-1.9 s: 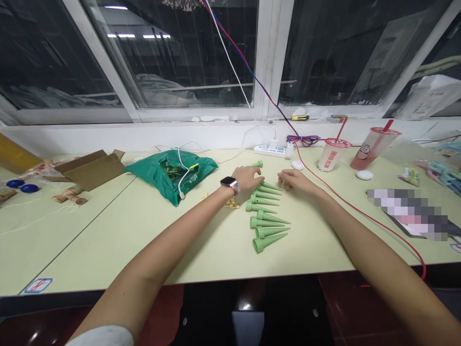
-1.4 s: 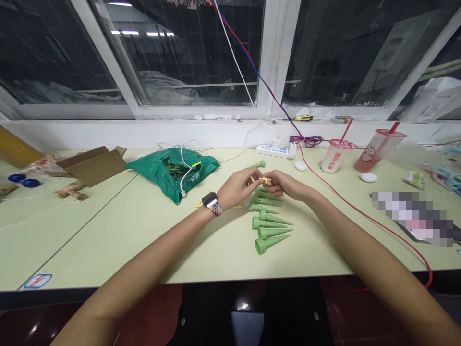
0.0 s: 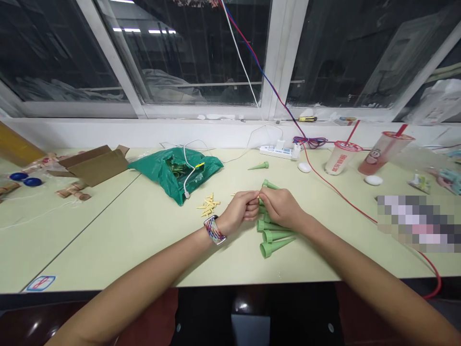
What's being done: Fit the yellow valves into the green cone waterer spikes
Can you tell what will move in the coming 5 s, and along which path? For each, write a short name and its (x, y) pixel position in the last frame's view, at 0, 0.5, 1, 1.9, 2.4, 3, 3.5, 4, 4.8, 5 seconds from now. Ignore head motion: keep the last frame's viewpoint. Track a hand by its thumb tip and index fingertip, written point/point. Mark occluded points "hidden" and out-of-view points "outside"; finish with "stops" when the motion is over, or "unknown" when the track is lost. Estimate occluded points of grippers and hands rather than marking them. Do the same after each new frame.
small yellow valve: (259, 197) (260, 195) (259, 192) (259, 194) (259, 193) (257, 192) (246, 182) (213, 185) hidden hidden
left hand: (262, 190)/(249, 203) (259, 199)/(256, 204) (260, 196)/(262, 189) (257, 195)/(256, 197) (256, 197)/(261, 194) (257, 195)/(256, 196) (244, 179)/(241, 187) (210, 182)/(211, 184) (204, 186)/(209, 187) (204, 186)/(211, 185)
right hand: (258, 196)/(266, 204) (260, 187)/(271, 203) (264, 190)/(268, 201) (261, 191)/(267, 203) (263, 189)/(267, 203) (263, 188)/(268, 203) (256, 195)/(259, 200) (241, 217)/(243, 217) (261, 175)/(257, 172) (268, 170)/(263, 164)

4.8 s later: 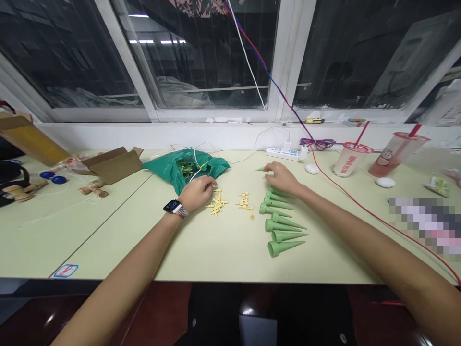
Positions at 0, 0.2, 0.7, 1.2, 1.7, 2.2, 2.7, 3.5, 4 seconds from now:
green cone spike: (262, 169) (267, 167) (270, 171) (269, 171) (310, 163) (284, 178) (284, 182) stops
small yellow valve: hidden hidden (265, 177) (268, 179) (224, 174) (218, 175) (244, 195) (255, 211) (256, 211)
left hand: (212, 185)/(217, 187) (212, 185)/(219, 185) (263, 181)/(259, 179) (272, 179)/(263, 191) (222, 171)/(218, 183) (217, 174)/(214, 185) (244, 195)/(238, 205) (259, 215)/(248, 221) (259, 219)/(247, 222)
right hand: (268, 175)/(264, 173) (275, 170)/(269, 165) (271, 173)/(270, 176) (267, 176)/(269, 182) (311, 156)/(314, 159) (289, 180)/(288, 176) (285, 179)/(284, 183) (259, 212)/(263, 220) (256, 216)/(264, 222)

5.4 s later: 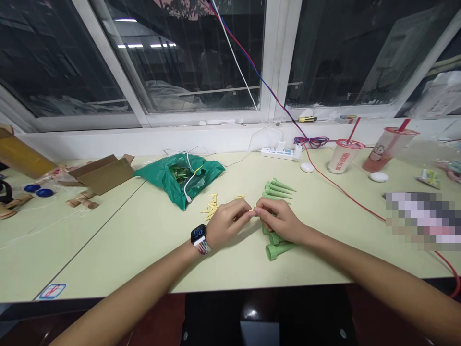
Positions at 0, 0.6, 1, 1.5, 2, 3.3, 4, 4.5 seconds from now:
small yellow valve: (254, 210) (254, 208) (251, 211) (250, 214) (239, 208) (228, 173) (228, 196) hidden
left hand: (253, 214)/(250, 217) (252, 212)/(252, 214) (251, 213)/(249, 215) (253, 217)/(242, 228) (244, 207)/(243, 216) (234, 177)/(238, 173) (232, 196)/(228, 197) (210, 188)/(213, 190)
right hand: (254, 209)/(259, 220) (255, 205)/(261, 216) (253, 208)/(260, 219) (253, 213)/(254, 220) (256, 209)/(255, 212) (256, 206)/(256, 209) (255, 210)/(253, 213) (257, 209)/(255, 217)

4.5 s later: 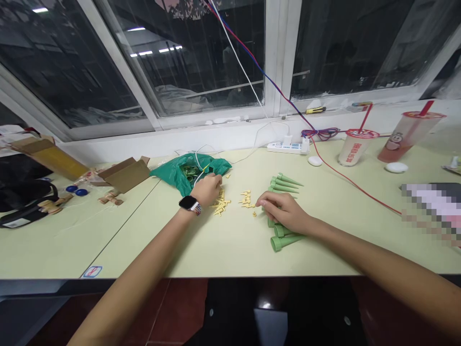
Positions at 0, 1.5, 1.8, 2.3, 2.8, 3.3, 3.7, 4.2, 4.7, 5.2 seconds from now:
green cone spike: (286, 241) (286, 241) (286, 241) (286, 241) (286, 241) (286, 241) (286, 241) (290, 239) (288, 217) (287, 213)
bunch of green cone spikes: (279, 222) (279, 222) (279, 222) (279, 222) (279, 222) (279, 222) (279, 222) (284, 206) (282, 192) (282, 189)
left hand: (217, 184)/(220, 186) (259, 196)/(263, 188) (263, 202)/(264, 193) (263, 201)/(264, 193) (260, 207)/(264, 197) (258, 205)/(263, 195) (261, 207)/(263, 188) (303, 260)/(297, 211) (290, 226)/(297, 205) (279, 187)/(269, 174)
right hand: (260, 202)/(260, 211) (277, 182)/(275, 193) (278, 180)/(276, 192) (283, 174)/(281, 185) (282, 177)/(280, 187) (279, 180)/(279, 189) (280, 180)/(278, 186) (274, 187)/(271, 175) (276, 184)/(267, 174) (288, 171)/(285, 163)

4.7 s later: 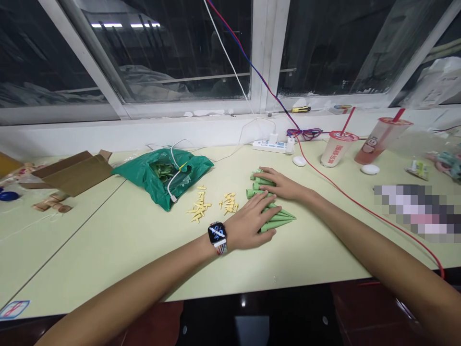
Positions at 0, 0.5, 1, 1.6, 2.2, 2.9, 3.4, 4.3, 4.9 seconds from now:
green cone spike: (274, 225) (273, 224) (273, 224) (273, 224) (269, 232) (239, 190) (220, 180) (211, 177) (213, 179)
bunch of green cone spikes: (268, 197) (269, 195) (274, 200) (258, 198) stops
left hand: (276, 232)/(283, 210) (265, 191)/(254, 177) (267, 168)/(266, 169) (245, 201)/(248, 205) (243, 209)/(249, 205) (239, 185)/(240, 191) (220, 185)/(221, 174) (212, 180)/(213, 171) (213, 183)/(215, 173)
right hand: (262, 187)/(253, 176) (274, 174)/(271, 164) (265, 178)/(262, 173) (276, 234)/(263, 228) (272, 231)/(263, 221) (248, 184)/(253, 188) (250, 185)/(251, 185) (204, 220)/(202, 224) (213, 221)/(208, 223)

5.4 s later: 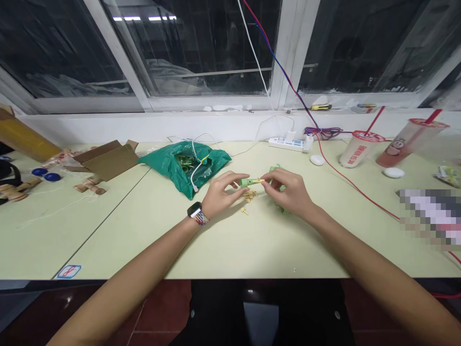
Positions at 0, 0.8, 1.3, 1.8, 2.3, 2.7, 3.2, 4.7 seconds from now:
green cone spike: (250, 182) (252, 185) (246, 186) (247, 196) (249, 199) (250, 200) (251, 201) (232, 196)
small yellow valve: (259, 181) (256, 188) (256, 187) (254, 190) (256, 192) (255, 192) (256, 194) (241, 193)
left hand: (250, 189)/(250, 177) (248, 192)/(255, 180) (253, 194)/(256, 179) (253, 185)/(250, 178) (255, 189)/(249, 188) (255, 186)/(248, 191) (258, 189)/(247, 191) (250, 179)/(242, 186)
right hand: (264, 183)/(261, 184) (260, 189)/(265, 196) (261, 187)/(264, 195) (257, 186)/(260, 198) (256, 186)/(260, 201) (256, 188)/(258, 202) (256, 189)/(260, 204) (250, 199)/(253, 193)

